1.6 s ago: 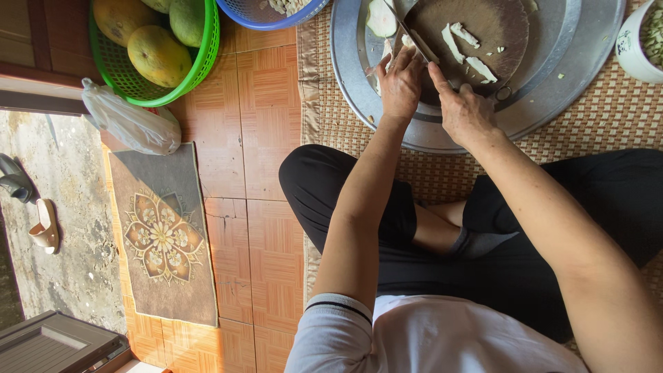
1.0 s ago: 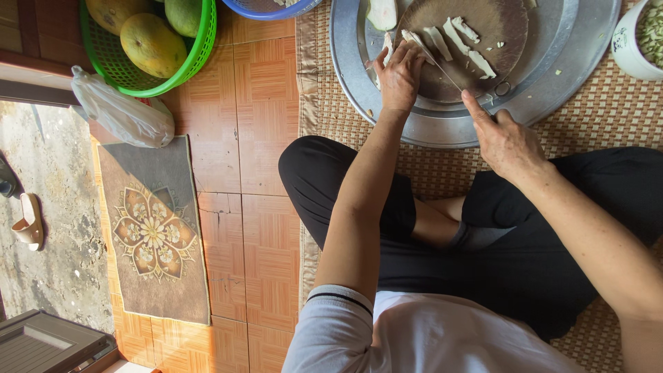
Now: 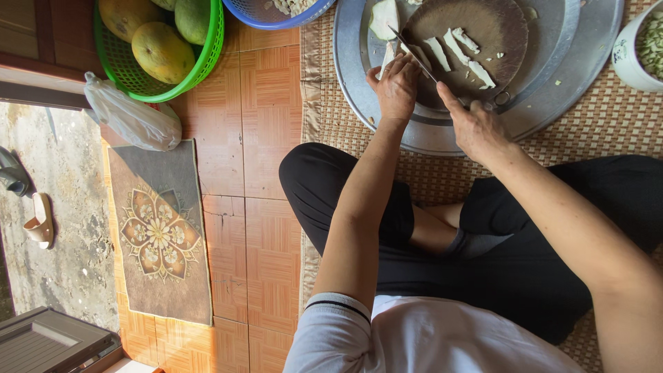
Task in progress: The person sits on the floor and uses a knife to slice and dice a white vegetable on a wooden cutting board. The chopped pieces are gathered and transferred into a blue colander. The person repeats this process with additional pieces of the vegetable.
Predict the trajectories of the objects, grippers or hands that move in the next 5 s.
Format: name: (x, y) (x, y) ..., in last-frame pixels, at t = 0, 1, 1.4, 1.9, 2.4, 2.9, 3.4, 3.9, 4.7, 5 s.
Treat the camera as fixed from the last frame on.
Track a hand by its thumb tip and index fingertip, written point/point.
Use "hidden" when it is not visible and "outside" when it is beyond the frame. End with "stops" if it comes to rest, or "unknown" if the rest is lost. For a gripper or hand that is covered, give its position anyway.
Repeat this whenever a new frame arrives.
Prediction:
kitchen knife with dark handle: (432, 77) (453, 111) (472, 86) (479, 91) (458, 101) (446, 90) (442, 77) (463, 111) (435, 68) (464, 116)
bunch of cut white vegetable pieces: (451, 55) (466, 47) stops
white vegetable slice: (387, 58) (386, 57) (390, 53) (411, 57) (427, 67) (421, 54) (430, 65) (425, 61) (426, 64) (428, 67)
left hand: (418, 65)/(417, 59) (392, 51)/(388, 42) (391, 65)/(381, 60) (415, 42)/(400, 42) (432, 71)/(426, 60) (430, 77)/(427, 75) (430, 71)/(426, 62) (431, 69)/(426, 63) (425, 70)/(427, 64) (424, 66)/(427, 64)
right hand: (458, 121)/(441, 83) (473, 141)/(469, 106) (492, 133)/(505, 95) (488, 132)/(505, 87) (481, 143)/(472, 110) (485, 137)/(458, 102) (464, 123)/(459, 86) (487, 155)/(478, 119) (454, 117)/(446, 79) (481, 161)/(479, 124)

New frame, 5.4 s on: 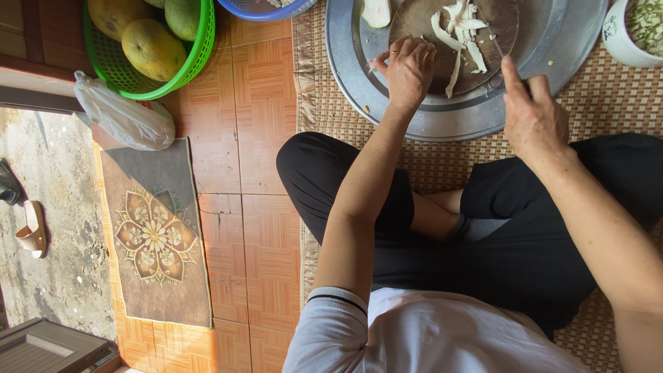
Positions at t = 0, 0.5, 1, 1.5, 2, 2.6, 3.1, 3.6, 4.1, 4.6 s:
kitchen knife with dark handle: (503, 58) (539, 41) (540, 47) (540, 47) (540, 47) (540, 47) (540, 47) (540, 47) (545, 43) (469, 55)
bunch of cut white vegetable pieces: (460, 31) (460, 31) (460, 28) (459, 23) (441, 26) (436, 32) (437, 37) (441, 37) (437, 34) (436, 35)
left hand: (436, 49)/(433, 48) (447, 53)/(441, 52) (432, 36)/(419, 45) (438, 54)/(421, 40) (442, 28)/(431, 21) (440, 37)/(435, 28) (447, 40)/(440, 24) (450, 53)/(445, 41) (436, 38)/(440, 28) (436, 41)/(438, 32)
right hand: (505, 103)/(508, 65) (530, 98)/(531, 56) (482, 70)/(497, 62) (489, 34)/(498, 35) (446, 30)/(455, 24) (451, 49)/(454, 40) (445, 34)/(461, 13) (504, 81)/(521, 50) (524, 85)/(550, 50) (484, 109)/(474, 66)

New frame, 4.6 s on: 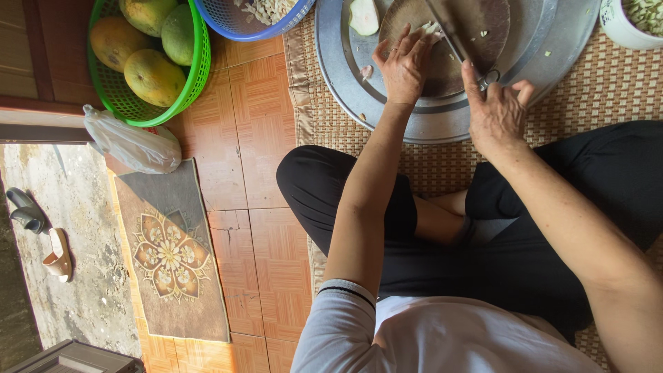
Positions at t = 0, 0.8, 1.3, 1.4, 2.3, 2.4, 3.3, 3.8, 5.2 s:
kitchen knife with dark handle: (459, 56) (439, 42) (459, 59) (465, 63) (454, 62) (461, 66) (421, 42) (450, 71) (417, 43)
left hand: (428, 42)/(429, 32) (426, 52)/(431, 43) (427, 44)/(427, 36) (425, 45)/(428, 37) (423, 46)/(425, 32) (420, 41)/(423, 30) (418, 48)/(416, 38) (416, 45)/(415, 41) (415, 52)/(416, 45)
right hand: (483, 105)/(468, 63) (473, 90)/(454, 53) (490, 110)/(471, 68) (497, 119)/(477, 76) (489, 109)/(464, 69) (497, 113)/(473, 76) (458, 85)/(433, 52) (491, 116)/(462, 79) (452, 83)/(428, 51)

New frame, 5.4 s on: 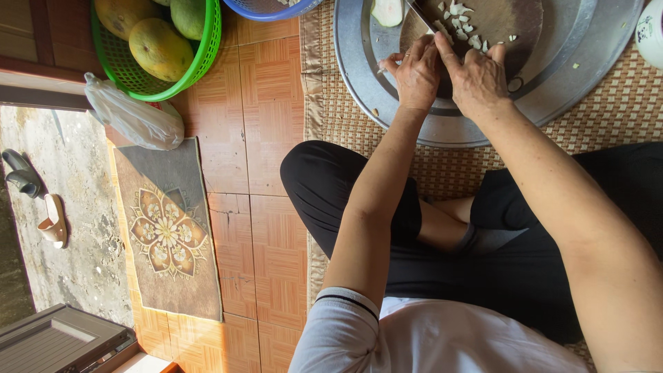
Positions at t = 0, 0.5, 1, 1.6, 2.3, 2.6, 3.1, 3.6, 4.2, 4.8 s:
kitchen knife with dark handle: (433, 30) (493, 70) (444, 45) (468, 70) (472, 76) (433, 38) (488, 65) (442, 48) (488, 76) (433, 48)
bunch of cut white vegetable pieces: (456, 29) (462, 34) (462, 32) (466, 36) (476, 31) stops
right hand: (462, 74)/(440, 37) (509, 120)/(496, 82) (479, 91)/(453, 54) (501, 117)/(479, 80) (505, 119)/(481, 84) (467, 81)/(444, 46) (508, 115)/(495, 77) (479, 92)/(453, 57) (510, 125)/(497, 87) (470, 91)/(443, 57)

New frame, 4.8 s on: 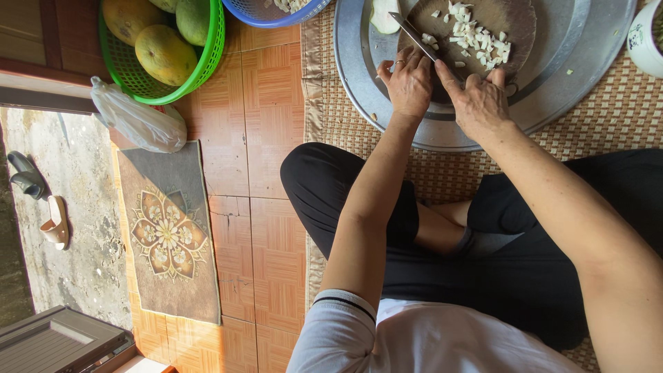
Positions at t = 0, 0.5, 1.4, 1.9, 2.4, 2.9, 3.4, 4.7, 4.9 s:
kitchen knife with dark handle: (431, 55) (475, 84) (431, 61) (461, 93) (440, 81) (508, 75) (542, 89) (556, 56) (556, 56)
left hand: (426, 62)/(427, 52) (423, 51)/(427, 46) (422, 56)/(420, 54) (420, 55)/(422, 53) (417, 56)/(416, 54) (441, 57)/(486, 17) (449, 54)/(457, 0) (468, 33)/(462, 17) (451, 16)/(460, 6)
right hand: (468, 97)/(441, 64) (505, 131)/(484, 92) (463, 108)/(441, 70) (482, 129)/(469, 96) (468, 123)/(447, 87) (526, 105)/(523, 84) (547, 133)/(553, 108) (474, 41)/(468, 23) (486, 30)/(473, 9)

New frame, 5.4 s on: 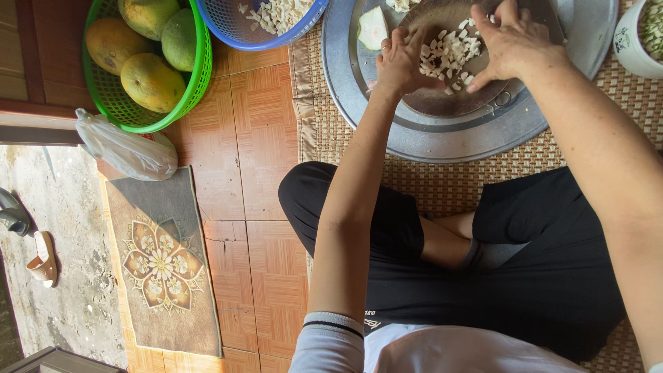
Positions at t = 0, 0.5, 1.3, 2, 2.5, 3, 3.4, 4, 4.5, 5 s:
kitchen knife with dark handle: (545, 57) (545, 57) (545, 57) (522, 55) (489, 75) (480, 92) (448, 89) outside outside (495, 76)
bunch of cut white vegetable pieces: (450, 55) (456, 45) (448, 49) (448, 49) (442, 49) (454, 47) (426, 45) outside outside outside
left hand: (440, 78)/(432, 15) (464, 57)/(449, 20) (440, 31)/(443, 25) (477, 90)/(426, 22) (472, 71)/(418, 4) (488, 33)/outside (441, 22)/(426, 3) unknown
right hand: (469, 93)/(477, 11) (464, 58)/(453, 25) (482, 35)/(487, 26) (526, 79)/(536, 58) (494, 101)/(500, 74) (476, 117)/(491, 90) (448, 112)/(456, 82) (346, 12)/outside (426, 41)/(419, 11) (515, 108)/(513, 90)

